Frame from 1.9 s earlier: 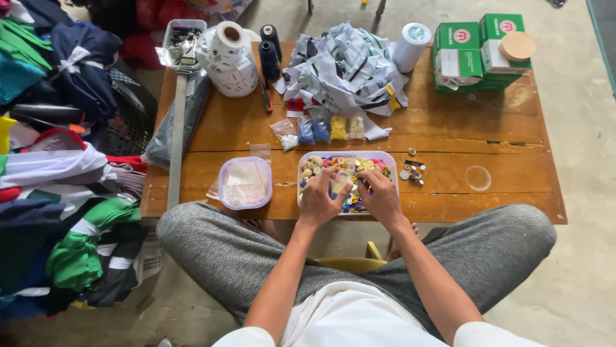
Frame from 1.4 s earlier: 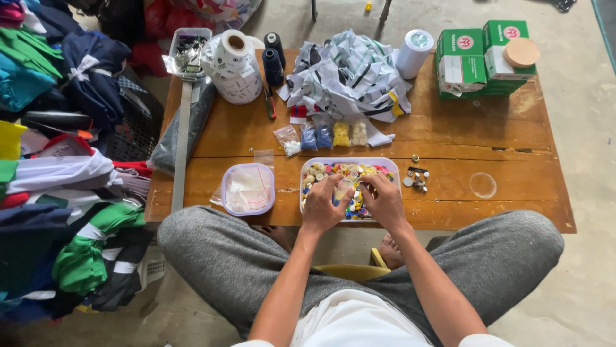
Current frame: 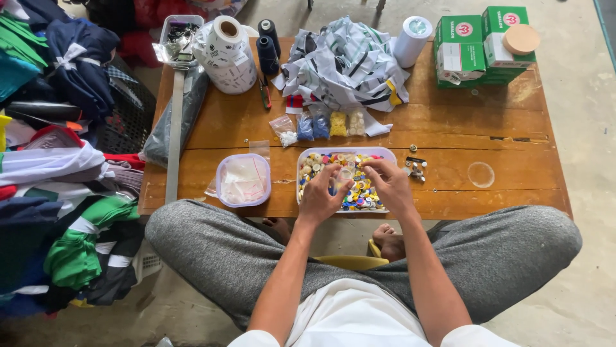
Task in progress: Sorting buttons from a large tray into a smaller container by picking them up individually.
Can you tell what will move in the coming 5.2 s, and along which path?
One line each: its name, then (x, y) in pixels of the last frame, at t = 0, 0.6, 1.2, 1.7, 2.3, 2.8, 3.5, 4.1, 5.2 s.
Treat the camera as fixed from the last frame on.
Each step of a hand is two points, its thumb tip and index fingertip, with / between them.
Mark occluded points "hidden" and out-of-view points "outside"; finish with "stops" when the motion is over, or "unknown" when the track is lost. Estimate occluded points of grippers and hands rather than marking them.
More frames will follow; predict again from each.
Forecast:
right hand: (365, 169)/(361, 163) (351, 187)/(354, 183) (364, 173)/(358, 162) (369, 173)/(360, 162) (361, 170)/(355, 159) (357, 176)/(357, 163) (350, 178)/(348, 168) (358, 175)/(362, 166) (365, 181)/(361, 173)

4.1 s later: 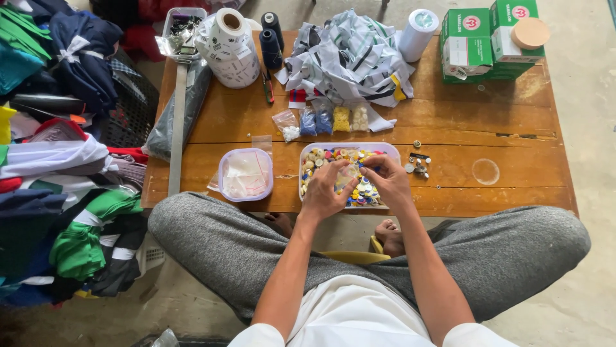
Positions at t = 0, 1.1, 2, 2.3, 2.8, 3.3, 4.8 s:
left hand: (359, 183)/(351, 165) (357, 181)/(347, 164) (352, 174)/(339, 158) stops
right hand: (361, 170)/(365, 161) (368, 177)/(364, 168) (364, 165)/(357, 154) (361, 175)/(360, 153) (358, 168)/(356, 161) (354, 175)/(352, 161) (364, 164)/(358, 157)

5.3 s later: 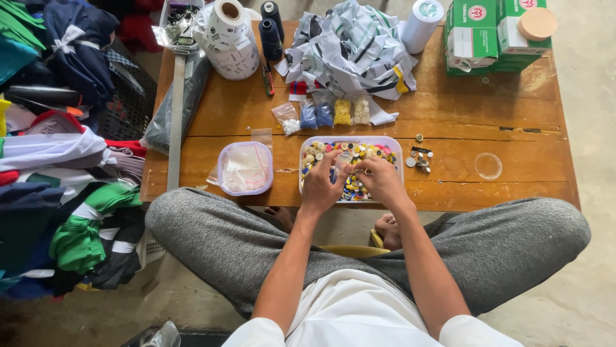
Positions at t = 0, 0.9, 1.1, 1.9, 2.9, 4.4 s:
right hand: (357, 175)/(354, 169) (437, 146)/(438, 140) (428, 159)/(429, 156) (426, 156)/(426, 152) (361, 162)/(356, 156) (369, 170)/(357, 153)

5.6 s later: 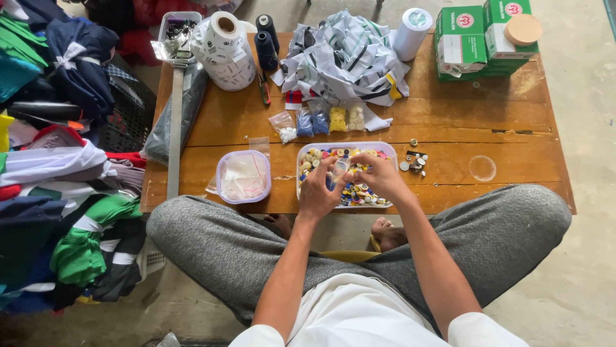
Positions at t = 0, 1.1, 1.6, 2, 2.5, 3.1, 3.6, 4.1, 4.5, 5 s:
small clear zip bag with blue buttons: (338, 172) (341, 175) (347, 173) (348, 169) (349, 169) (344, 174) (340, 176) (324, 168) stops
left hand: (350, 176)/(338, 160) (354, 179)/(347, 162) (355, 187)/(350, 172) (355, 181)/(352, 171) (352, 177)/(349, 169) (358, 187)/(344, 159) (355, 185)/(345, 161) (340, 170)/(324, 154) stops
right hand: (357, 173)/(350, 159) (345, 177)/(345, 171) (358, 170)/(354, 162) (362, 167)/(358, 158) (364, 164)/(359, 158) (357, 172)/(354, 164) (349, 175)/(347, 172) (363, 176)/(359, 160) (346, 188)/(345, 179) (358, 167)/(352, 163)

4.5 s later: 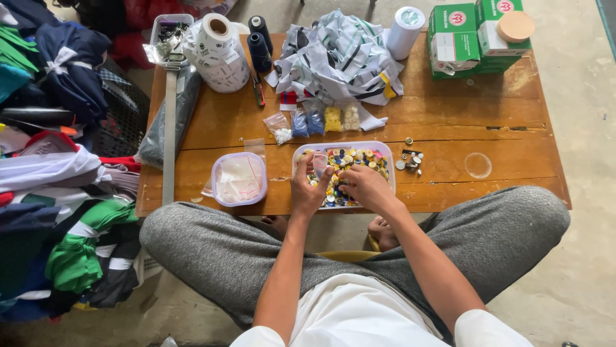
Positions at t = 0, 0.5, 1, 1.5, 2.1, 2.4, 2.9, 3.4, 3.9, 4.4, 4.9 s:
small clear zip bag with blue buttons: (319, 166) (320, 166) (325, 168) (331, 172) (339, 177) (334, 174) stops
left hand: (334, 167)/(318, 152) (335, 167)/(320, 153) (341, 170)/(327, 156) (347, 175)/(333, 160) (353, 183)/(343, 165) (349, 178)/(338, 160) stops
right hand: (343, 188)/(342, 179) (354, 167)/(348, 163) (349, 177)/(346, 171) (350, 170)/(349, 162) (351, 169)/(349, 162) (356, 166)/(355, 157) (341, 191)/(345, 184) (347, 178)/(343, 171) (363, 169)/(349, 160) (359, 179)/(345, 164) (353, 171)/(352, 167)

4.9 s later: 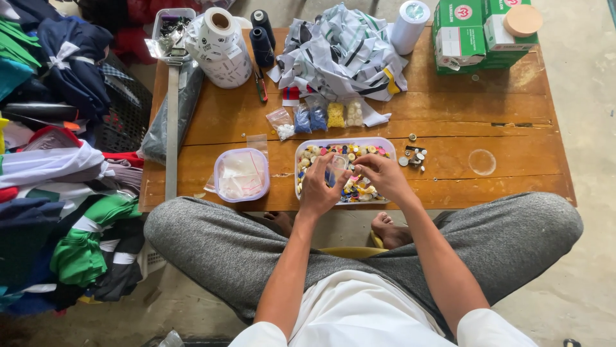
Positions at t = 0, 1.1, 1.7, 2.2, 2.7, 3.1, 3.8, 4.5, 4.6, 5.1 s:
small clear zip bag with blue buttons: (336, 170) (336, 170) (336, 171) (340, 171) (342, 173) (348, 169) (346, 170) (337, 172) (336, 173) (323, 164)
left hand: (351, 173)/(338, 154) (351, 172)/(338, 155) (350, 172)/(338, 155) (354, 176)/(343, 159) (356, 181)/(347, 161) (356, 180)/(348, 161) (354, 179)/(349, 171) (355, 177)/(342, 155) (356, 177)/(343, 155) (340, 166)/(324, 150)
right hand: (356, 167)/(354, 163) (360, 160)/(361, 162) (355, 169)/(357, 157) (360, 164)/(360, 153) (354, 161)/(355, 156) (359, 165)/(356, 160) (360, 163)/(357, 157) (349, 172)/(342, 164) (349, 172)/(341, 162) (345, 176)/(338, 163)

